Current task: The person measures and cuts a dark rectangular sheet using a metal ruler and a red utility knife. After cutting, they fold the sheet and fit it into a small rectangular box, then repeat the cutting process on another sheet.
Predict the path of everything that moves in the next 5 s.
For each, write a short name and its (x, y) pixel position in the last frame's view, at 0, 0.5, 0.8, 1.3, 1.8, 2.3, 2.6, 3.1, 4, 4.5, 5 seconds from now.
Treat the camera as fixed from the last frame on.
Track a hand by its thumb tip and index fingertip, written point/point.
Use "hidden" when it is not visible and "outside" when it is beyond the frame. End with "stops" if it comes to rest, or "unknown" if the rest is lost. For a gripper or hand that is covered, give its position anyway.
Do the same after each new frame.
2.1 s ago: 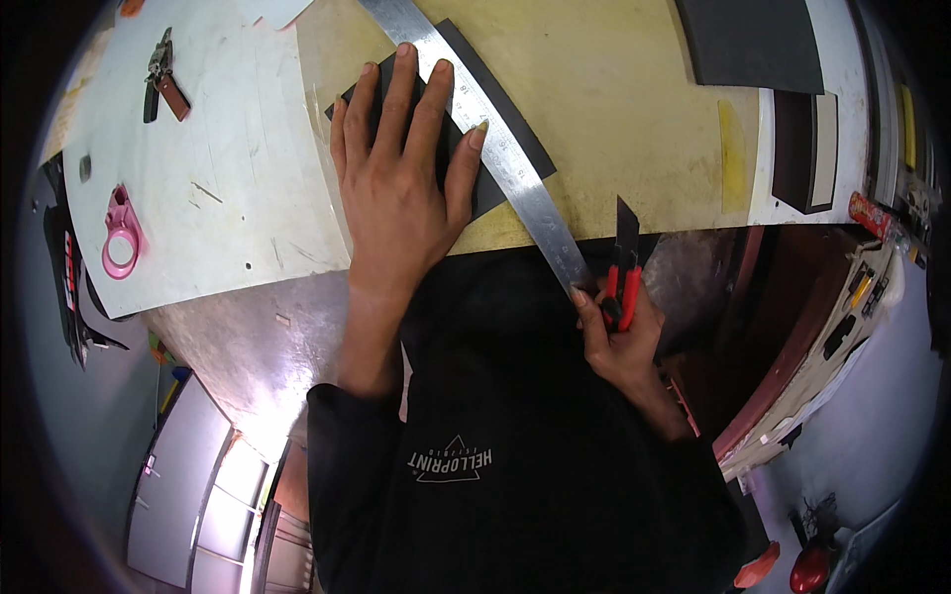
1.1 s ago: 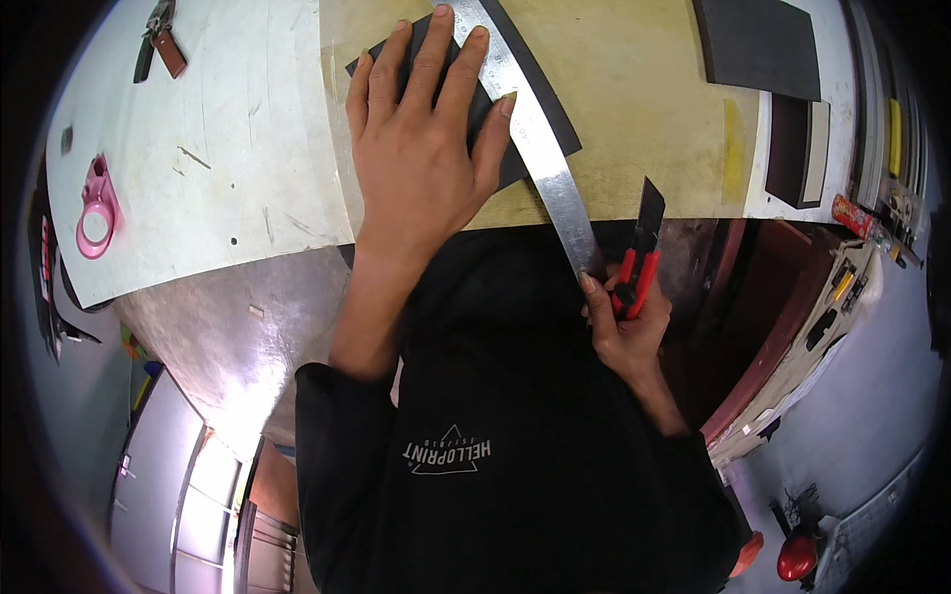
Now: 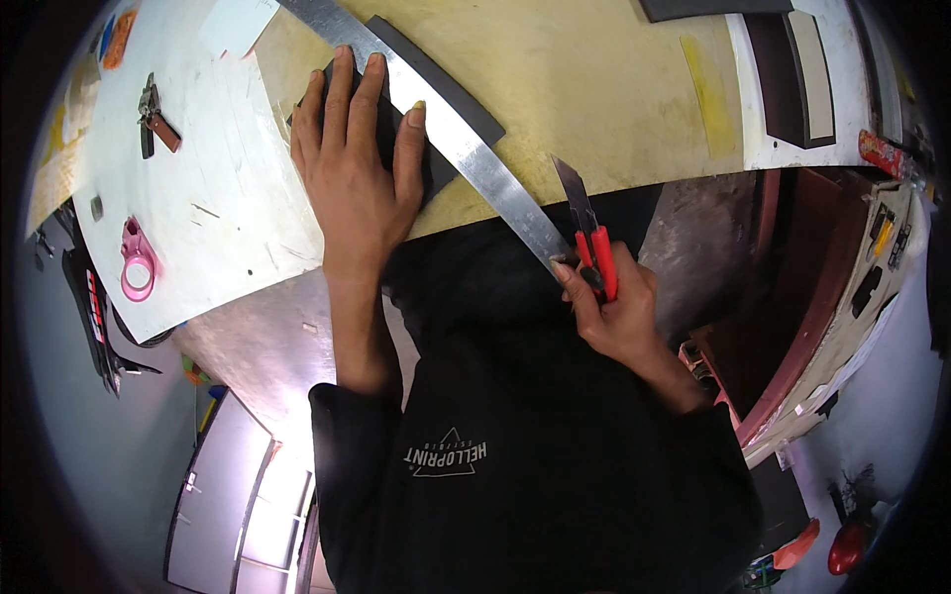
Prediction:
long metal ruler: (461, 144) (463, 144) (463, 145) (460, 144) (447, 136) (447, 123) (452, 119) (564, 65) outside outside outside
red utility knife: (593, 245) (596, 243) (595, 241) (608, 225) (433, 95) (557, 248) (578, 246) (688, 231) (490, 85) (403, 64) (403, 64)
dark gray foam sheet: (394, 122) (394, 120) (399, 122) (398, 120) (399, 119) (396, 121) (398, 117) (413, 130) (424, 166) (407, 146) (401, 148)
small maroon cardboard box: (792, 79) (792, 79) (792, 79) (792, 79) (792, 79) (792, 79) (792, 79) (792, 79) (792, 79) (792, 79) (818, 75)
left hand: (413, 110)/(382, 59) (416, 111)/(384, 59) (423, 108)/(387, 59) (466, 147)/(389, 59) (473, 155)/(388, 58) (466, 161)/(383, 64) (462, 173)/(368, 58) (413, 154)/(383, 34) (376, 182)/(329, 148) (285, 190)/(281, 167) (357, 198)/(332, 175)
right hand: (559, 270)/(574, 255) (561, 267)/(578, 256) (566, 264)/(582, 254) (598, 236)/(620, 217) (565, 172)/(587, 134) (533, 271)/(565, 219) (555, 265)/(565, 213) (620, 248)/(645, 205) (602, 115)/(608, 61) (720, 51)/(781, 20) (785, 87)/(853, 67)

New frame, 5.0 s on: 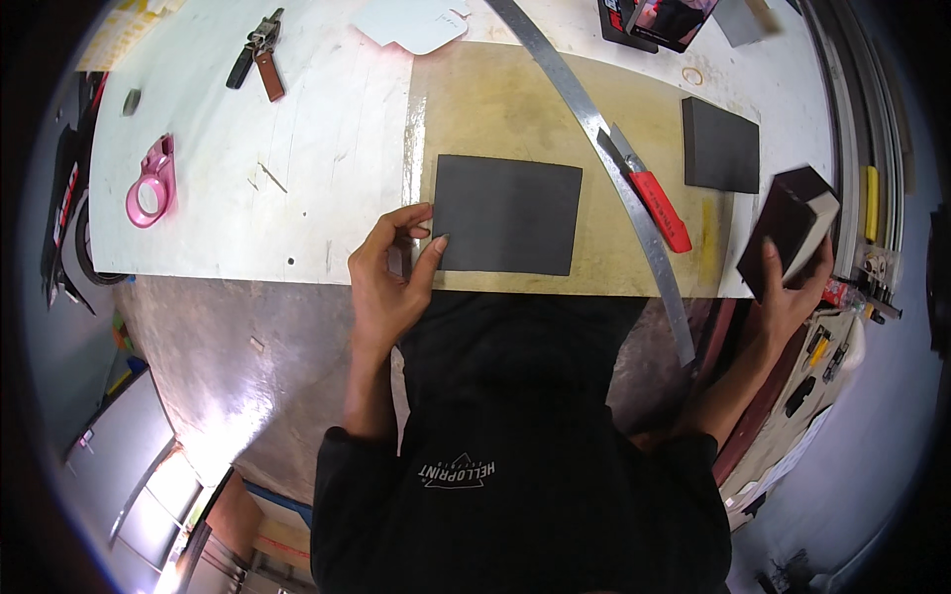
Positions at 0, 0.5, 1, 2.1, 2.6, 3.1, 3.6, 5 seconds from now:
dark gray foam sheet: (505, 215) (477, 255) hidden (509, 203) (515, 206) (511, 207) (521, 202) (543, 292)
small maroon cardboard box: (788, 233) (517, 192) (524, 210) (502, 261) (497, 273) (419, 235) (439, 211) (531, 203)
left hand: (438, 239)/(426, 209) (415, 214)/(416, 188) (460, 239)/(418, 161) (466, 274)/(401, 218) (465, 262)/(417, 207) (471, 268)/(402, 202) (496, 268)/(414, 198) (445, 305)/(417, 243)
right hand: (762, 242)/(816, 227) (540, 238)/(560, 129) (571, 232)/(619, 165) (562, 213)/(585, 148) (581, 180)/(577, 154) (572, 181)/(569, 156) (596, 179)/(591, 149) (627, 249)/(635, 212)

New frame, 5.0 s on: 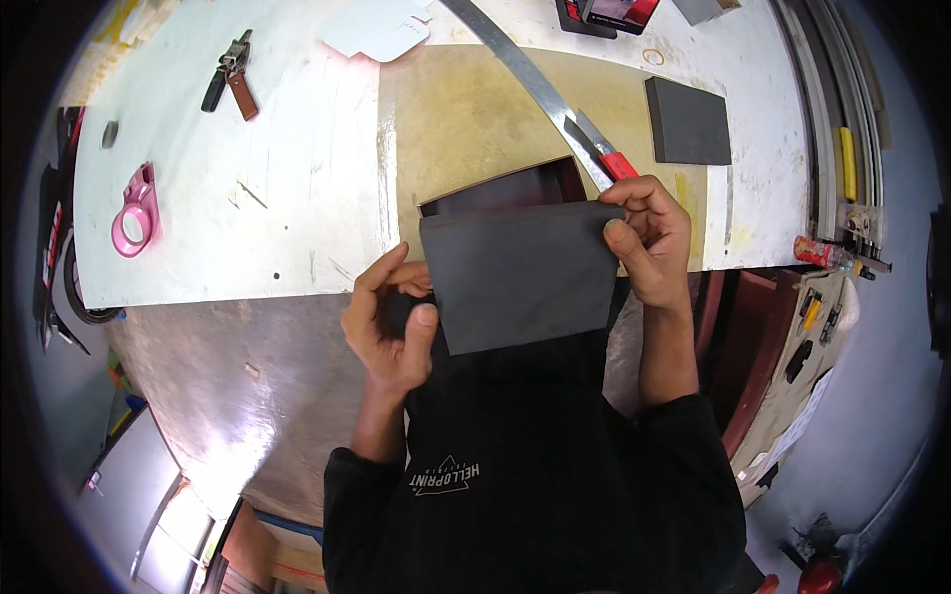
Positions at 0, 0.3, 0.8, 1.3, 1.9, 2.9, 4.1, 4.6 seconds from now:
dark gray foam sheet: (523, 278) (581, 276) (494, 209) (478, 199) (474, 196) (483, 220) stops
small maroon cardboard box: (502, 193) (491, 220) (316, 159) (305, 161) stops
left hand: (428, 301)/(395, 245) (481, 293)/(453, 222) (340, 210)/(288, 196) (347, 226)/(272, 219) (464, 271)/(443, 227) (454, 291)/(450, 257) (446, 290)/(444, 256) (453, 286)/(424, 241)
right hand: (601, 226)/(606, 190) (664, 218)/(659, 202) (572, 262)/(585, 252) (509, 270)/(537, 221) (518, 263)/(538, 223) (530, 290)/(533, 266) (524, 289)/(527, 265) (527, 284)/(543, 254)

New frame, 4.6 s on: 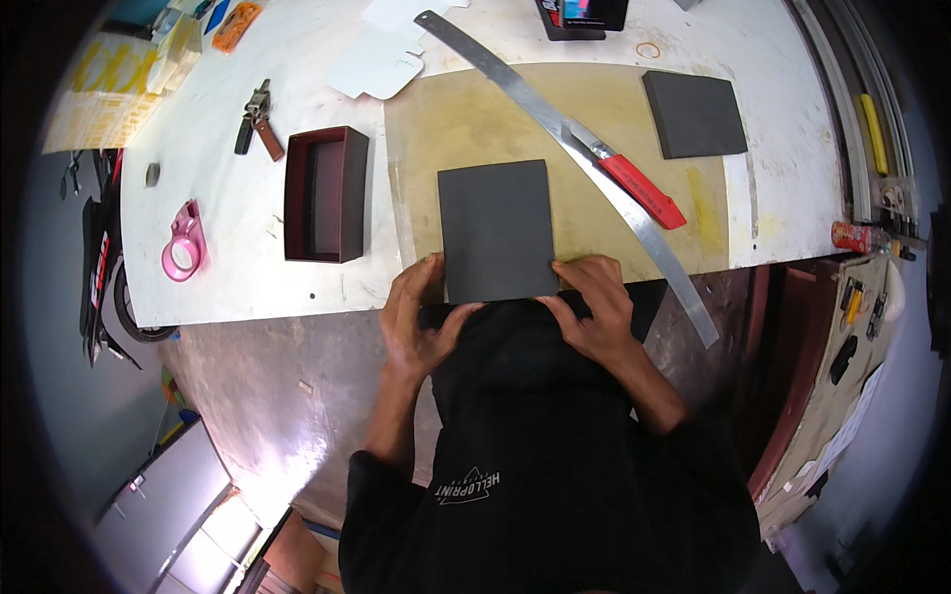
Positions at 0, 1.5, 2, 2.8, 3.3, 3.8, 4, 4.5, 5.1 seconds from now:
dark gray foam sheet: (498, 232) (539, 212) (521, 228) (518, 220) (519, 265) stops
small maroon cardboard box: (325, 195) (662, 246) (668, 236) (548, 247) (527, 300) (522, 310) (525, 307) (526, 198) (540, 211)
left hand: (473, 300)/(439, 259) (514, 294)/(500, 265) (506, 259)/(472, 215) (512, 298)/(460, 233) (487, 341)/(436, 286) (483, 348)/(431, 290) (494, 360)/(439, 281) (489, 283)/(442, 205) (496, 284)/(445, 226)
right hand: (544, 295)/(554, 264) (699, 293)/(675, 227) (668, 305)/(696, 205) (592, 315)/(635, 249) (564, 344)/(606, 278) (559, 351)/(605, 277) (556, 355)/(609, 272) (569, 226)/(593, 180) (589, 248)/(608, 205)

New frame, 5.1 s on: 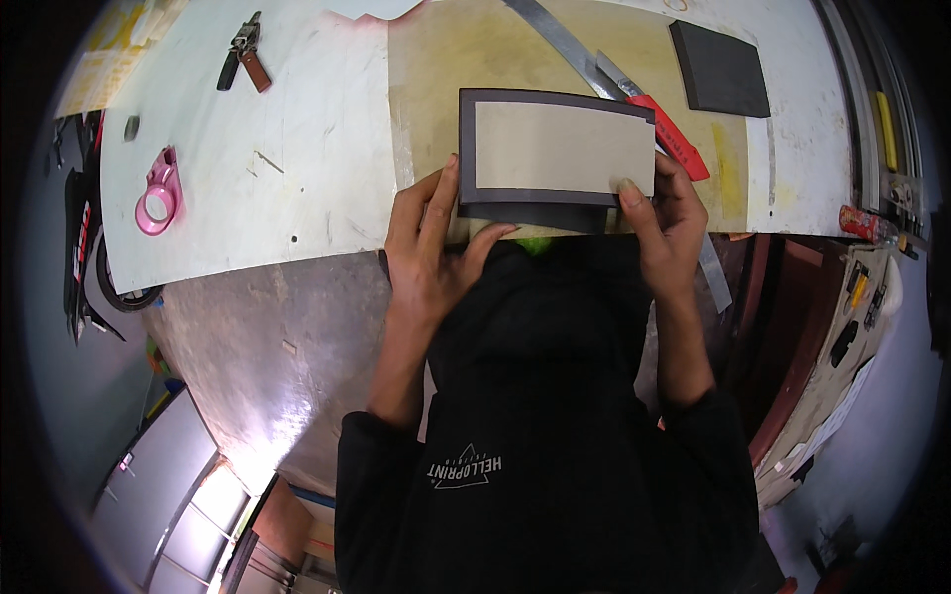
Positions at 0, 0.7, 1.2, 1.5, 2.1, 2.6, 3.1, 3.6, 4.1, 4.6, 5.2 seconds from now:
dark gray foam sheet: (532, 215) (535, 104) (538, 105) (537, 107) (540, 109) (538, 216) (538, 216) (536, 217) (540, 169) (548, 246) (501, 182)
small maroon cardboard box: (557, 148) (555, 165) (554, 167) (552, 169) (552, 169) (546, 157) (546, 160) (545, 158) (545, 244) (566, 200) (587, 156)
left hand: (506, 225)/(454, 152) (475, 220)/(456, 170) (474, 217)/(458, 172) (472, 215)/(455, 174) (476, 217)/(457, 175) (475, 201)/(449, 166) (447, 180)/(447, 175) (461, 173)/(449, 157) (464, 297)/(433, 159) (451, 262)/(433, 236) (444, 252)/(413, 186)
right hand: (615, 188)/(634, 146) (609, 213)/(630, 170) (606, 214)/(629, 173) (602, 216)/(626, 174) (602, 216)/(625, 176) (614, 199)/(624, 166) (618, 194)/(622, 165) (614, 188)/(618, 167) (620, 284)/(664, 163) (629, 262)/(659, 219) (558, 243)/(579, 193)

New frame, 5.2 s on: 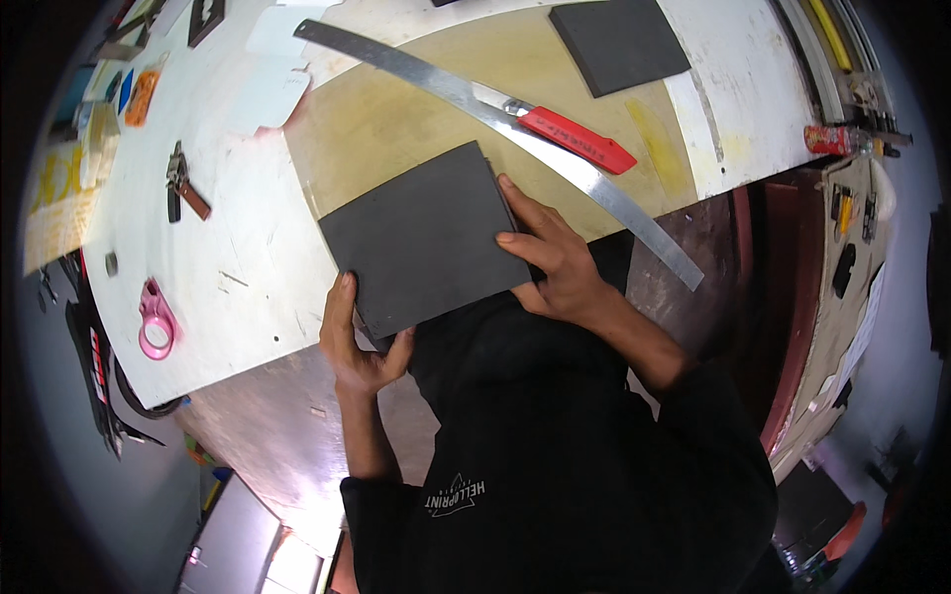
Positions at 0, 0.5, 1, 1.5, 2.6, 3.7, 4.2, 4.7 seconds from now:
dark gray foam sheet: (426, 242) (416, 242) (420, 240) (430, 235) (463, 216) (427, 248) (719, 129) (706, 133)
small maroon cardboard box: (495, 193) (494, 195) (494, 195) hidden (400, 245) hidden (430, 250) (418, 238)
left hand: (401, 317)/(349, 274) (409, 322)/(338, 279) (410, 319)/(340, 277) (427, 317)/(364, 267) (405, 304)/(379, 263) (371, 317)/(350, 273) (422, 308)/(332, 215) (419, 291)/(303, 215)
right hand: (501, 279)/(494, 236) (483, 307)/(494, 231) (486, 300)/(500, 211) (496, 255)/(494, 185) (534, 222)/(547, 151) (492, 260)/(506, 197) (755, 156)/(763, 150) (642, 87)/outside

